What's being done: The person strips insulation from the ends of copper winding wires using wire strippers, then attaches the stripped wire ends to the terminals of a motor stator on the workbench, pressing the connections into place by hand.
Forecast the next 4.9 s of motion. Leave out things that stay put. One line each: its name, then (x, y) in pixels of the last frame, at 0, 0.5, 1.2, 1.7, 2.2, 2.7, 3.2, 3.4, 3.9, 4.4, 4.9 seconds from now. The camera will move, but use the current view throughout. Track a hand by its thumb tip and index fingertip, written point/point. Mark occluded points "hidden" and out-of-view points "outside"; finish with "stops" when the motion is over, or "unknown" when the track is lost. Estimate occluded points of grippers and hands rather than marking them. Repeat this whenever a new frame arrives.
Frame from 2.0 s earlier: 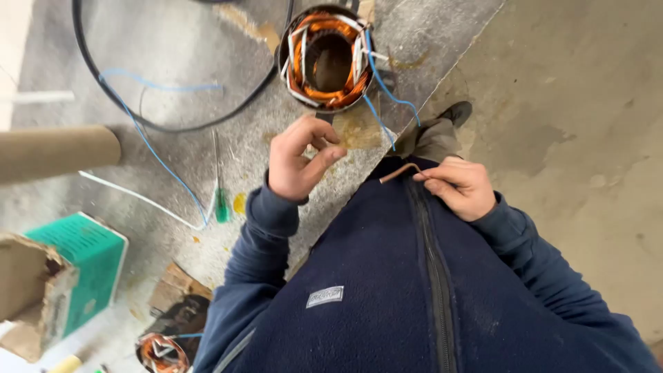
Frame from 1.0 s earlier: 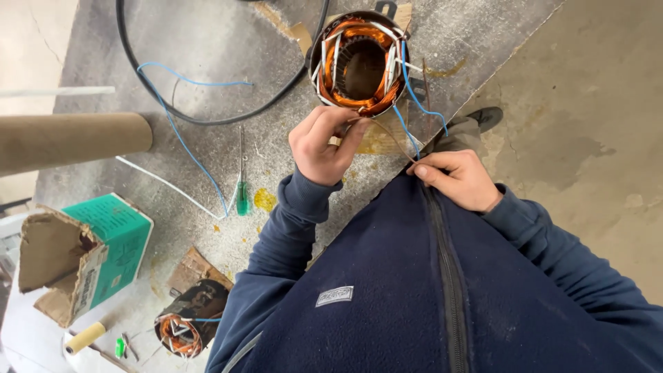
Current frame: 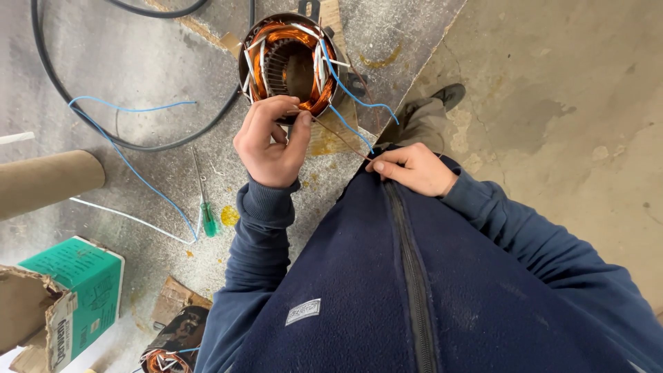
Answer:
short brown insulated copper wire: (336, 136) (334, 129) (356, 160) (418, 154) (450, 134) (449, 128) (452, 120) (468, 100) (443, 107) (426, 82) (433, 111)
wire cutters with red and black handles: hidden hidden hidden hidden outside outside outside outside outside (477, 100) (453, 131)
left hand: (303, 113)/(293, 105) (297, 110)/(288, 102) (317, 180)/(304, 177) (416, 164)/(414, 152) (452, 139)/(448, 138) (448, 135)/(447, 130) (445, 134)/(443, 131) (449, 138)/(447, 135) (433, 144)/(433, 140) (425, 129)/(432, 125) (427, 150)/(435, 150)
right hand: (379, 166)/(370, 168) (376, 160)/(372, 165) (397, 170)/(390, 160) (428, 161)/(433, 156) (463, 133)/(463, 127) (457, 128)/(453, 123) (440, 99)/(428, 89) outside outside (497, 122)/(465, 101) (482, 131)/(436, 108)

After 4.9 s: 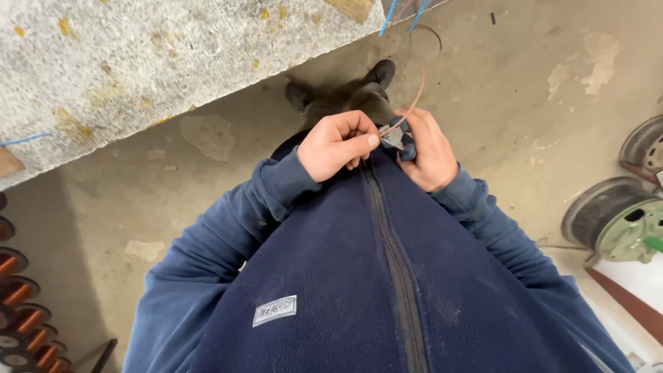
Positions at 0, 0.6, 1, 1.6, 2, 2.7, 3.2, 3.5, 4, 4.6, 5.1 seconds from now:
short brown insulated copper wire: (406, 114) (404, 120) (399, 116) (406, 123) (374, 155) hidden hidden hidden hidden (440, 83) (476, 46)
wire cutters with red and black handles: (400, 141) (396, 145) (397, 140) (400, 149) (396, 155) (395, 124) (526, 114) (579, 2) outside stops
left hand: (375, 138)/(376, 142) (372, 144)/(369, 149) (368, 135)/(370, 130) (377, 156)/(400, 139) (365, 162)/(376, 150) unknown
right hand: (403, 154)/(400, 111) (396, 148)/(392, 118) (396, 144)/(395, 123) (386, 151)/(390, 130) (391, 162)/(391, 145) (388, 138)/(399, 113) (498, 119)/(513, 94) (549, 24)/outside (475, 113)/(472, 90) (447, 93)/(443, 73) (518, 6)/(519, 5)

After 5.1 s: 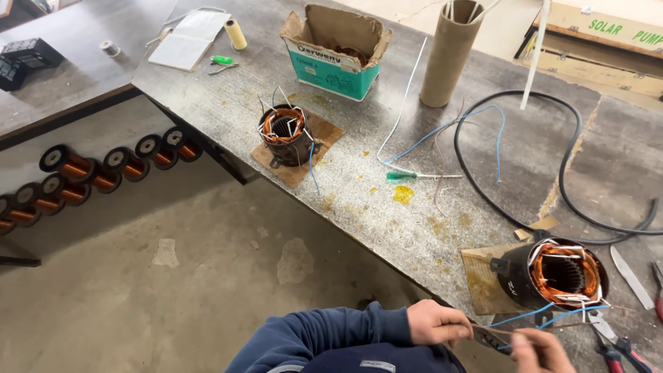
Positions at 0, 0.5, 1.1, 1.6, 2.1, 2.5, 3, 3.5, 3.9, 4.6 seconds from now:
short brown insulated copper wire: (492, 331) (499, 333) (496, 357) (478, 333) (503, 345) (476, 331) (450, 315) (457, 320) (455, 308) (450, 281)
wire cutters with red and black handles: (615, 345) (615, 345) (615, 345) (615, 345) (615, 345) (615, 345) (615, 345) (625, 325) (654, 357) (467, 316)
left hand: (464, 332)/(470, 336) (462, 329)/(469, 333) (452, 352)/(453, 370) (457, 345)/(469, 319) (469, 366)/(496, 351) (453, 316)/(465, 316) (443, 308)/(445, 312) (456, 325)/(455, 324) (442, 289)/(442, 289) (450, 292)/(469, 274)
right hand: (519, 337)/(519, 337) (563, 355)/(555, 346) (574, 357)/(576, 356) (496, 346)/(502, 342) (524, 341)/(528, 343) (480, 320)/(483, 321) (535, 362)/(535, 360) (605, 333)/(651, 336) (635, 363)/(627, 333) (461, 328)/(470, 297)

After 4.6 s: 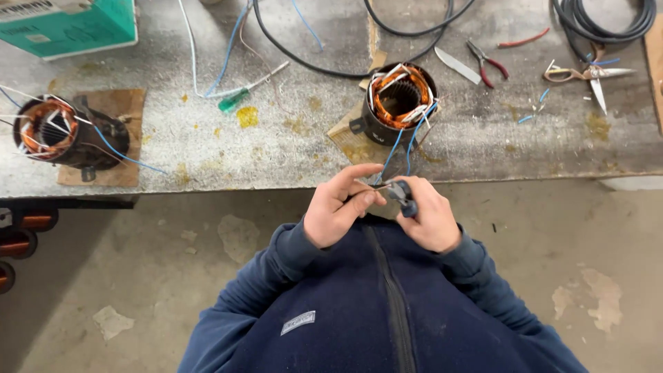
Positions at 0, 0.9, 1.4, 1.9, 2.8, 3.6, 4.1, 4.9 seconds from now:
short brown insulated copper wire: (367, 185) (377, 189) (383, 192) (385, 192) (388, 197) (387, 204) (389, 208) (390, 211)
left hand: (371, 196)/(379, 168) (376, 195)/(388, 171) (379, 198)/(393, 179) (378, 197)/(392, 181) (383, 200)/(384, 198) (382, 203)/(382, 211) (384, 209)/(384, 214) (386, 208)/(385, 222)
right hand: (403, 211)/(396, 181) (403, 206)/(396, 173) (397, 204)/(396, 174) (393, 203)/(396, 172) (401, 197)/(405, 177) (399, 202)/(398, 176) (391, 205)/(400, 179) (390, 194)/(400, 173)

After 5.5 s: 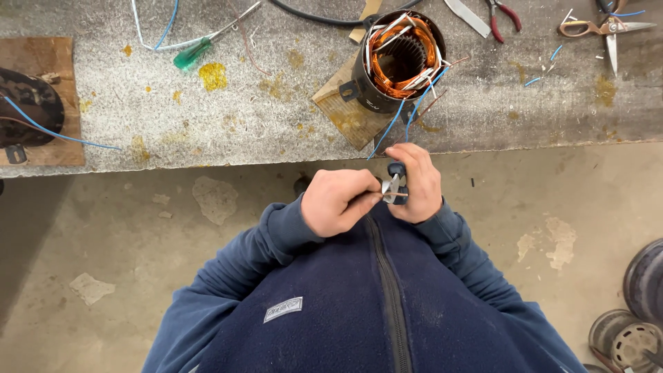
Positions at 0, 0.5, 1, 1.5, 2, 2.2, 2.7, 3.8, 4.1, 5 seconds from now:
short brown insulated copper wire: (383, 193) (384, 197) (381, 208) (377, 212) (324, 172) (330, 171) (378, 196) (406, 237) (316, 229) (348, 211)
wire cutters with red and black handles: (396, 185) (395, 189) (393, 208) (389, 211) (561, 137) (505, 115) (480, 161) stops
left hand: (376, 199)/(375, 193) (379, 203)/(375, 197) (375, 214)/(374, 215) (364, 214)/(373, 213) (310, 180)/(318, 178) (319, 179)/(324, 177) (374, 203)/(371, 196) (393, 245)/(399, 235) (316, 233)/(320, 227) (343, 213)/(341, 210)
right hand: (387, 188)/(392, 149) (386, 189)/(391, 165) (384, 218)/(384, 185) (377, 221)/(388, 203) (533, 145)/(564, 117) (491, 126)/(511, 104) (398, 214)/(395, 178) (420, 240)/(438, 234) (501, 220)/(502, 215) (356, 213)/(358, 211)

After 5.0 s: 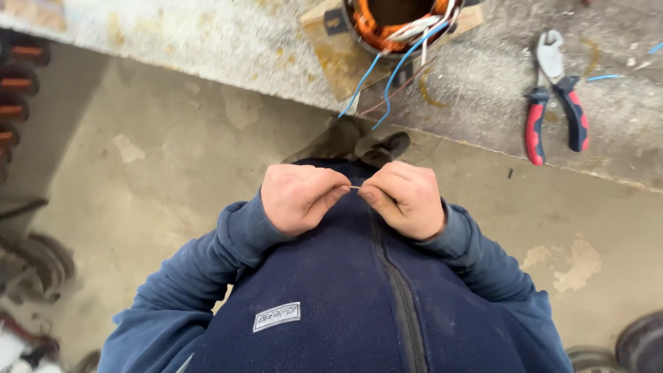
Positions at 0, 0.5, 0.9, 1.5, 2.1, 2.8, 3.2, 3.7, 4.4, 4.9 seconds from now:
short brown insulated copper wire: (353, 188) (343, 175) (341, 178) (362, 116) (361, 112) (376, 120) (372, 125) (367, 118) (381, 136) (374, 126)
left hand: (345, 190)/(344, 186) (329, 183)/(341, 175) (327, 174)/(330, 171) (355, 119)/(361, 106) (353, 120)/(363, 102) (353, 125)/(367, 108) (360, 125)/(368, 108) (361, 127)/(366, 112) (362, 130)/(373, 117) (365, 134)/(374, 118)
right hand: (362, 191)/(365, 189) (352, 190)/(360, 180) (356, 192)/(365, 183) (369, 128)/(383, 92) (371, 122)/(369, 101) (380, 133)/(391, 131) (377, 134)/(388, 95) (380, 121)/(377, 101) (391, 152)/(407, 136) (389, 124)/(385, 106)

